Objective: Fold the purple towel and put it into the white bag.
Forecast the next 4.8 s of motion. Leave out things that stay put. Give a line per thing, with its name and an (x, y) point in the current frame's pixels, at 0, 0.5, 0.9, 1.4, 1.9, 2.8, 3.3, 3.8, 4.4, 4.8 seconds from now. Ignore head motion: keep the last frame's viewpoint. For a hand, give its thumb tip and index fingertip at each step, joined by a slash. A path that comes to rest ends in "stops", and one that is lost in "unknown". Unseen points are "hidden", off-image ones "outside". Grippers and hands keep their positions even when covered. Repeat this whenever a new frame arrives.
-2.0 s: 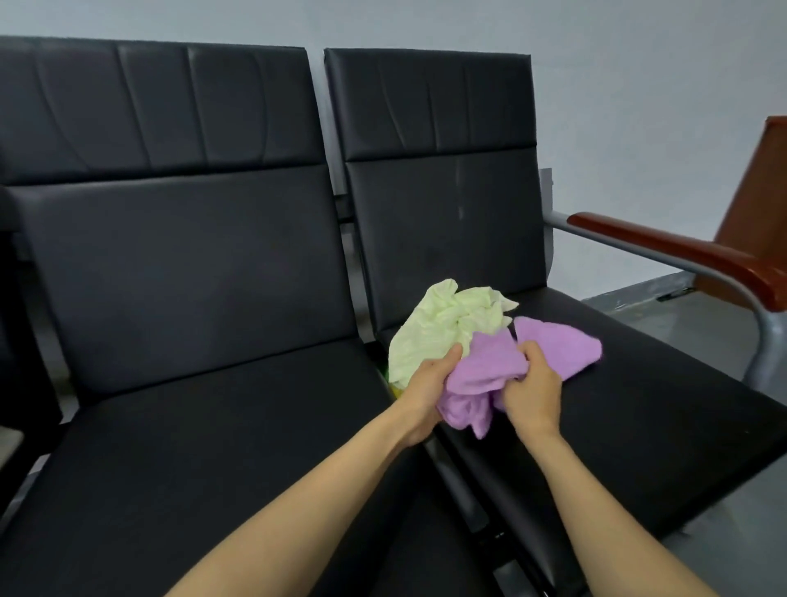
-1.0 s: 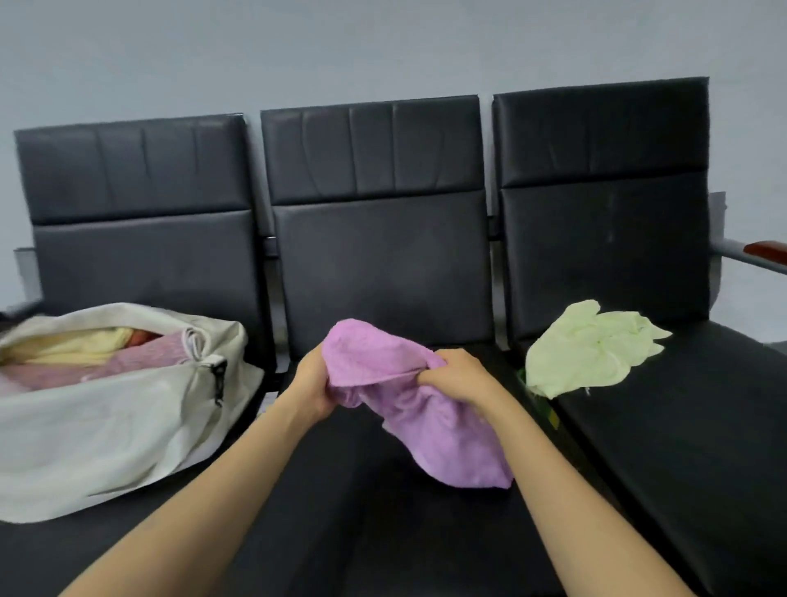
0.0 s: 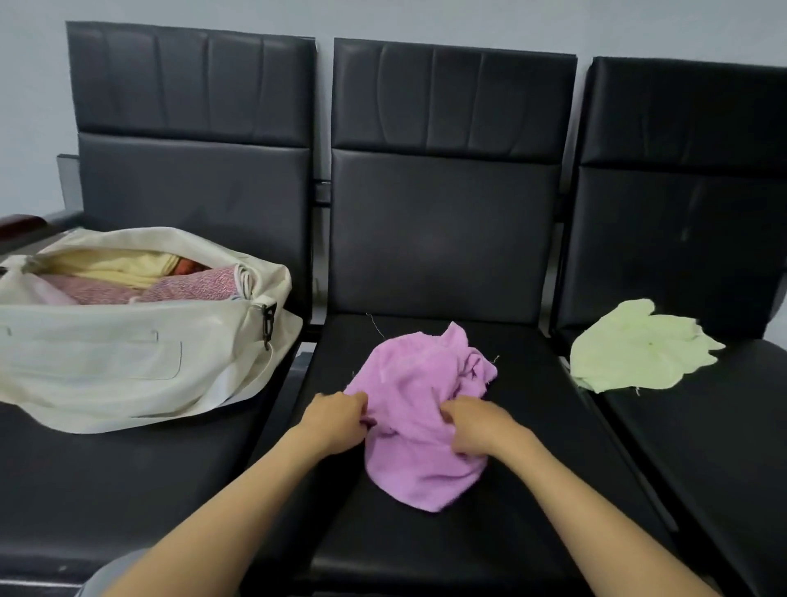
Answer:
purple towel: (418, 409) (420, 411) (431, 420) (440, 402) (455, 404) (461, 427) (454, 431) (456, 435) (453, 418) (458, 354)
left hand: (363, 417)/(360, 405) (376, 415)/(385, 407) (402, 435)/(368, 434) (415, 448)/(411, 402) (417, 453)/(412, 432) (445, 469)/(407, 446) (443, 465)/(408, 420) (427, 435)/(424, 434) (426, 329)/(419, 330) (442, 304)/(438, 304)
right hand: (454, 430)/(444, 428) (454, 383)/(454, 359) (466, 420)/(460, 403) (441, 374)/(434, 374) (500, 475)/(504, 465) (495, 474)/(504, 465) (493, 458)/(494, 440) (492, 441)/(492, 430) (577, 321)/(598, 331) (531, 329)/(565, 338)

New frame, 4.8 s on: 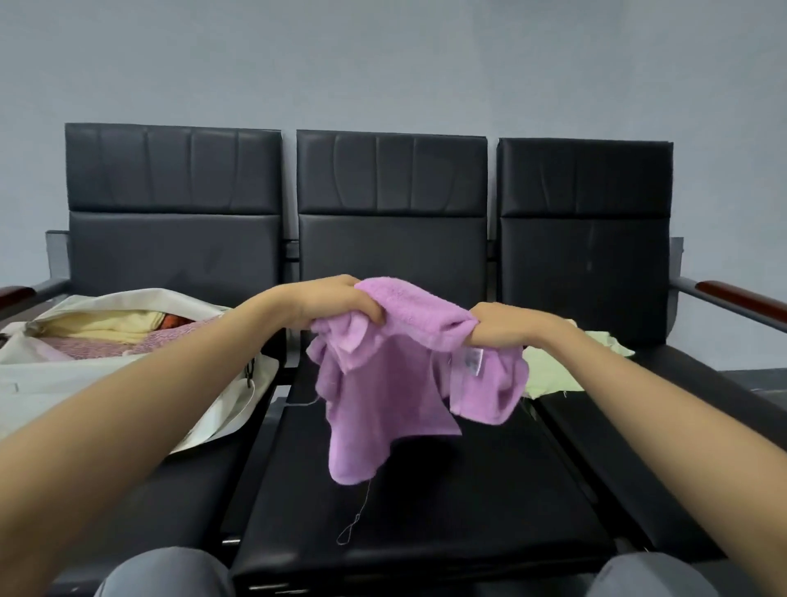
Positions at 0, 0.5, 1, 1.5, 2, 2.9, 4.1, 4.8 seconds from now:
purple towel: (400, 363) (385, 389) (407, 413) (411, 376) (400, 305) (412, 454) (411, 473) (410, 475)
left hand: (384, 327)/(382, 328) (392, 290)/(384, 307) (345, 386)/(342, 383) (366, 347)/(343, 356) (346, 302)/(347, 287) (378, 425)/(374, 429) (317, 417)/(309, 421) (320, 428)/(313, 425)
right hand: (450, 341)/(472, 345) (418, 368)/(418, 366) (466, 396)/(453, 390) (434, 359)/(427, 361) (455, 294)/(451, 274) (439, 423)/(441, 421) (462, 401)/(463, 405) (461, 411)/(468, 407)

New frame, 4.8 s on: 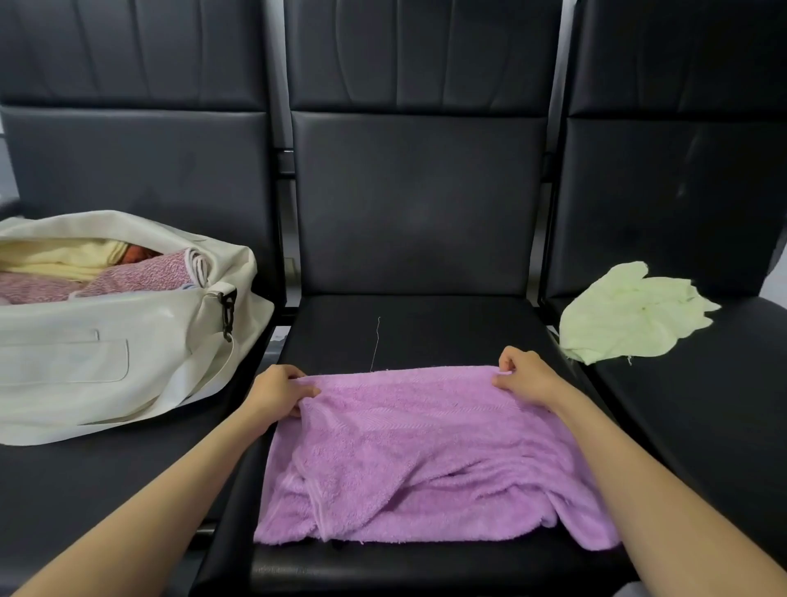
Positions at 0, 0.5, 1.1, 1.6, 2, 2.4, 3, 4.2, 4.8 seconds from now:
purple towel: (428, 455) (429, 464) (437, 323) (457, 348) (454, 421) (427, 236) (436, 429) (413, 395) (417, 430)
left hand: (317, 393)/(310, 389) (312, 394)/(294, 403) (234, 149)/(223, 160) (171, 49)/(194, 68) (244, 163)/(245, 182) (232, 144)/(247, 156) (299, 383)/(299, 399) (351, 381)/(301, 365) (335, 404)/(337, 357)
right hand: (495, 378)/(505, 375) (524, 408)/(522, 399) (701, 152)/(689, 164) outside (685, 184)/(661, 188) (638, 174)/(613, 175) (579, 407)/(567, 416) (476, 360)/(475, 348) (451, 431)/(456, 393)

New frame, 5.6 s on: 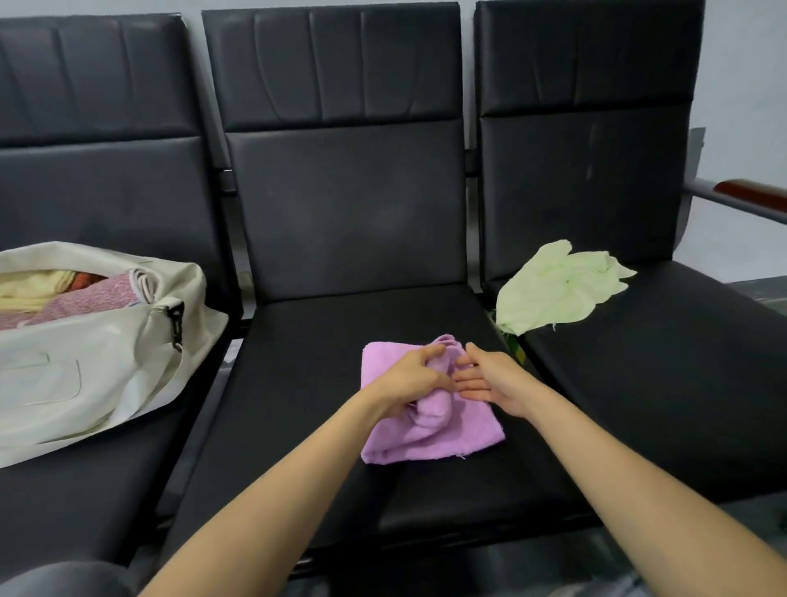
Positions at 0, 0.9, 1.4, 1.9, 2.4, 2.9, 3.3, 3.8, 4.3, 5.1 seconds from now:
purple towel: (428, 409) (427, 405) (429, 401) (429, 402) (428, 400) (401, 395) (340, 373) (325, 348) (319, 347) (34, 255)
left hand: (454, 383)/(453, 343) (413, 388)/(395, 362) (400, 386)/(363, 370) (403, 369)/(384, 344) (400, 384)/(386, 358) (375, 370)/(366, 376) (312, 390)/(308, 338) (272, 365)/(270, 324) (264, 334)/(249, 324) outside
right hand: (463, 345)/(451, 364) (435, 359)/(426, 338) (455, 358)/(468, 333) (448, 342)/(454, 336) (437, 372)/(454, 344) (417, 372)/(424, 372) (370, 359)/(359, 318) (372, 361)/(383, 365) (349, 325)/(356, 305) (61, 257)/(49, 239)

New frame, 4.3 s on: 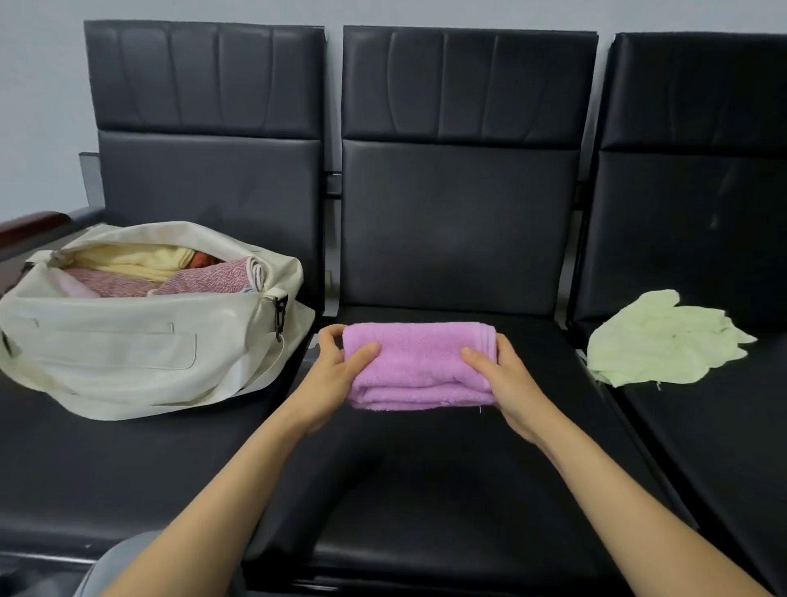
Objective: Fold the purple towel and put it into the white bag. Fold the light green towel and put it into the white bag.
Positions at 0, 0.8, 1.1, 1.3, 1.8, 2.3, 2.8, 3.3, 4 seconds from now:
purple towel: (419, 364) (176, 234) (140, 264) (143, 266) (142, 272) (123, 265) stops
light green towel: (664, 340) (664, 340) (664, 340) (664, 340) (664, 340) (664, 340) (664, 340) (664, 340) (675, 359)
left hand: (376, 343)/(359, 330) (121, 238)/(135, 218) (81, 264)/(97, 249) (89, 266)/(98, 257) (119, 273)/(127, 267) (168, 245)/(194, 239) (488, 294)/(502, 276) (622, 386)/(634, 365) (664, 403)/(643, 383)
right hand: (459, 348)/(464, 328) (200, 238)/(191, 221) (153, 264)/(152, 247) (149, 265)/(153, 255) (151, 274)/(151, 264) (248, 252)/(244, 242) (587, 310)/(583, 295) (703, 396)/(697, 370) (677, 368)/(690, 385)

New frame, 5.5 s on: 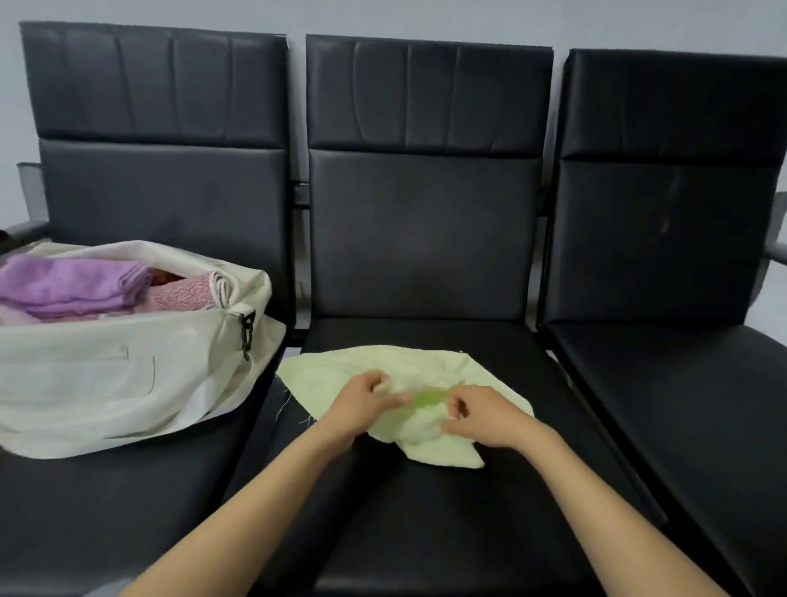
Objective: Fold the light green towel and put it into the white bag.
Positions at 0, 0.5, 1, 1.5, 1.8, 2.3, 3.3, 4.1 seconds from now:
light green towel: (412, 394) (409, 403) (432, 413) (422, 425) (420, 429) (430, 439) (442, 432) (415, 374)
left hand: (411, 393)/(393, 393) (415, 352)/(424, 361) (349, 377)/(344, 358) (378, 383)/(391, 389) (396, 469)/(382, 434) (378, 436)/(385, 441) (386, 408)/(382, 403) (380, 440)/(370, 419)
right hand: (441, 425)/(453, 418) (435, 404)/(427, 367) (480, 362)/(469, 362) (446, 410)/(437, 388) (451, 441)/(469, 450) (434, 428)/(422, 405) (447, 415)/(441, 402) (485, 414)/(477, 418)

